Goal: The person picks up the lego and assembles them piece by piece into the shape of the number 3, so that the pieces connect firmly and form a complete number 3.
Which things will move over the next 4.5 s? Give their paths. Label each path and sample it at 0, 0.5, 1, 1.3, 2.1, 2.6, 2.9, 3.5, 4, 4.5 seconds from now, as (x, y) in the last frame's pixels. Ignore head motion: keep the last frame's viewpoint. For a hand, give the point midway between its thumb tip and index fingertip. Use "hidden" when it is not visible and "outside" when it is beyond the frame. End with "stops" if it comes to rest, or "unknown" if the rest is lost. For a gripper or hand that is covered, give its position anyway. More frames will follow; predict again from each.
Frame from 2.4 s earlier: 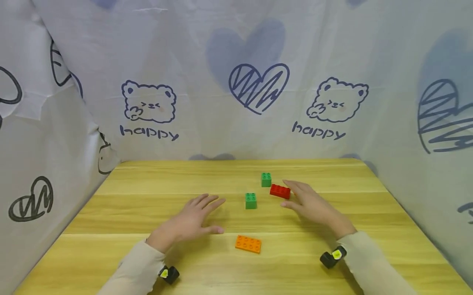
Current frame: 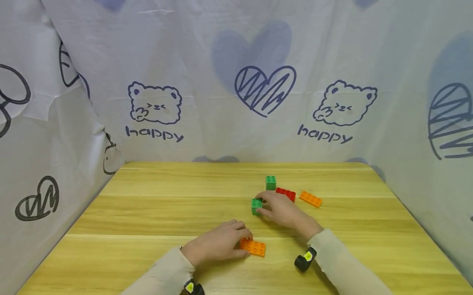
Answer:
green square lego brick: (257, 206) (263, 211) (264, 219) (265, 224) (263, 238) stops
left hand: (249, 242) (248, 241) (248, 242) (248, 242) (249, 242) (249, 242) (249, 242) (249, 242) (253, 235) (259, 233)
right hand: (253, 201) (258, 204) (259, 213) (259, 218) (257, 231) (256, 234) stops

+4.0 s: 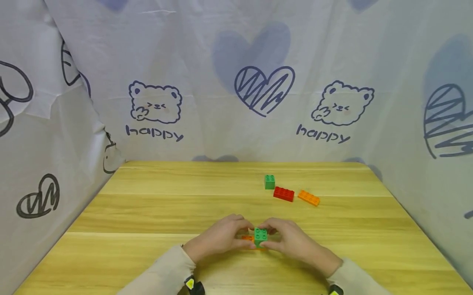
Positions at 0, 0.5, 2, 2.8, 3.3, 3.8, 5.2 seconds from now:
red rectangular lego brick: (284, 193) (284, 193) (284, 193) (284, 193) (284, 193) (283, 194) (275, 201)
right hand: (256, 233) (258, 233) (262, 226) (280, 195) (282, 190) (281, 191) (272, 199)

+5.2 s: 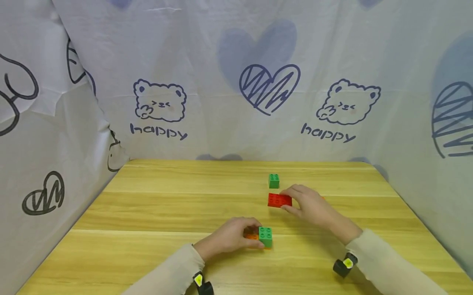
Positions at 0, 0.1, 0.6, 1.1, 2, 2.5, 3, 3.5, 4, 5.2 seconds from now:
red rectangular lego brick: (280, 200) (279, 202) (272, 213) (269, 222) (263, 230) stops
right hand: (277, 199) (276, 200) (269, 211) (266, 219) (261, 227) stops

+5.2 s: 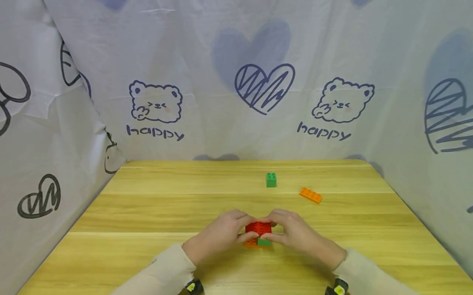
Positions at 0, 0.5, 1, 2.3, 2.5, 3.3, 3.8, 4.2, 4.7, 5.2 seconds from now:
right hand: (257, 226) (258, 227) (259, 222) (268, 183) (268, 180) (266, 174) (265, 175) (268, 176) (270, 178) (268, 185)

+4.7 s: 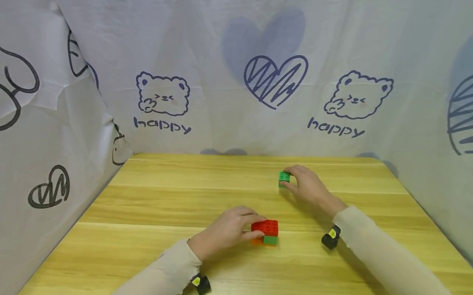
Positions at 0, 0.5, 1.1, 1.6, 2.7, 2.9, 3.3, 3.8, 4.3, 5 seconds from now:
green square lego brick: (285, 179) (282, 186) (282, 199) (277, 210) (273, 219) stops
left hand: (262, 223) (262, 223) (262, 222) (261, 223) (261, 223) (261, 223) (261, 222) (264, 217) (269, 216) (268, 216)
right hand: (278, 175) (276, 183) (276, 196) (271, 208) (267, 216) (267, 217) (267, 216) (267, 216) (267, 215) (277, 211)

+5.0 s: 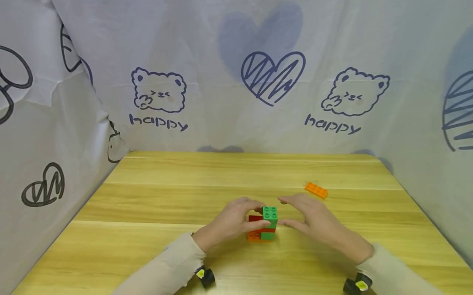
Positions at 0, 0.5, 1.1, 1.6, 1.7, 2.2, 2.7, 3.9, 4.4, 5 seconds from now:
flat orange lego plate: (316, 190) (316, 190) (316, 190) (315, 190) (315, 190) (315, 190) (315, 189) (304, 188) (294, 191) (281, 199)
right hand: (275, 208) (289, 192) (300, 184) (306, 184) (307, 185) (309, 186) (308, 187) (299, 187) (288, 189) (276, 197)

